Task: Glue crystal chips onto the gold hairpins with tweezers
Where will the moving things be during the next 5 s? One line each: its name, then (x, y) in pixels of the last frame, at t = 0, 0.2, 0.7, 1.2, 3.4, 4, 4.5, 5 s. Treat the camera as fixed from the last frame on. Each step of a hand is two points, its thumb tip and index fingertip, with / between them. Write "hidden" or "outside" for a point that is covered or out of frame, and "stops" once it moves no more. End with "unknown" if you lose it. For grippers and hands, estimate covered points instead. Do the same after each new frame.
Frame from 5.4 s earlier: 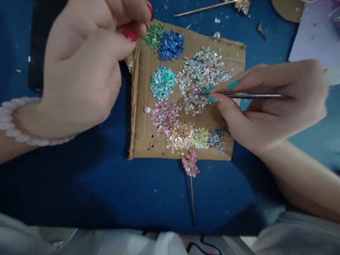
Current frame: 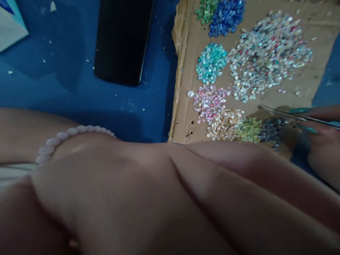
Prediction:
metal tweezers: hidden hidden hidden outside (330, 112) (338, 112) outside outside

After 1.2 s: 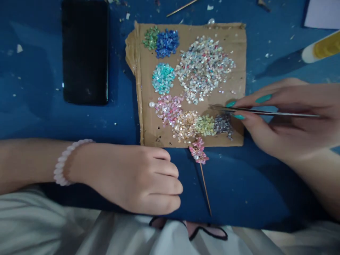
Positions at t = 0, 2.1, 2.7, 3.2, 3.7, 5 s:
metal tweezers: (263, 112) (248, 104) (252, 104) (257, 100) (264, 104) (272, 178)
right hand: (233, 109)/(234, 109) (234, 105)/(247, 92) (232, 104)/(257, 89) (234, 101)/(254, 93) (234, 100)/(237, 107) (234, 165)/(242, 179)

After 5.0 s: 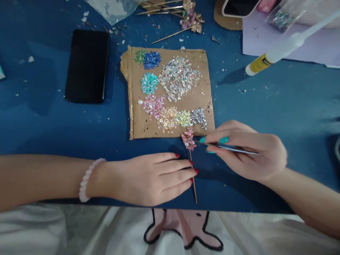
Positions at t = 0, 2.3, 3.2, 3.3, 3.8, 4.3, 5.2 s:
metal tweezers: (227, 147) (226, 135) (223, 130) (225, 129) (223, 146) (230, 131) (220, 99)
gold hairpin with pink flower: (190, 149) (190, 149) (172, 146) (171, 146) (170, 143) (171, 141) (171, 139)
left hand: (172, 186)/(190, 180) (166, 181)/(181, 178) (160, 172)/(164, 172) (158, 171)/(164, 172) (152, 170)/(160, 172) (152, 170)/(158, 174) (154, 171)/(161, 174)
right hand: (204, 144)/(209, 153) (208, 137)/(208, 135) (207, 131)/(215, 122) (205, 133)/(238, 102) (208, 143)/(220, 159) (211, 133)/(211, 133) (198, 106)/(201, 102)

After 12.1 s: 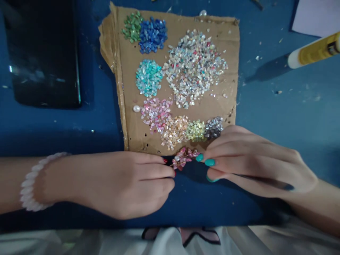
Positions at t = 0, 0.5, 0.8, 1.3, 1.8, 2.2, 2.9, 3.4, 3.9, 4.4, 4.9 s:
metal tweezers: hidden (251, 156) (273, 124) (240, 44) (246, 61) (249, 58) (259, 57) (258, 60) (260, 57) (256, 61) (263, 57)
left hand: (157, 194)/(160, 196) (157, 194)/(162, 192) (158, 191)/(163, 190) (159, 190)/(163, 187) (160, 193)/(163, 190) (157, 193)/(162, 191) (157, 194)/(162, 192) (157, 195)/(161, 192) stops

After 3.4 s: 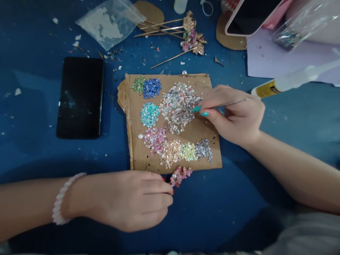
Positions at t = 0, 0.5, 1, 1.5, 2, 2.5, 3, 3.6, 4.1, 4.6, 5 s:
metal tweezers: (217, 106) (217, 106) (217, 107) (219, 106) (216, 106) (217, 104) (215, 104) (216, 105) (233, 161) (230, 190) (228, 189)
left hand: (158, 212)/(162, 211) (159, 212)/(162, 211) (158, 212)/(161, 211) (158, 212)/(160, 211) (158, 212)/(161, 211) (159, 212)/(163, 211) (159, 213)/(161, 212) (159, 212)/(162, 211) (160, 213)/(164, 211) (162, 208)/(166, 214) (158, 209)/(163, 218)
right hand: (199, 110)/(197, 117) (199, 111)/(197, 116) (199, 110)/(196, 115) (200, 110)/(199, 113) (197, 110)/(196, 113) (197, 109)/(196, 111) (197, 109)/(196, 112) (198, 110)/(197, 112) (202, 161)/(204, 162) (200, 190)/(200, 188) (198, 189)/(198, 185)

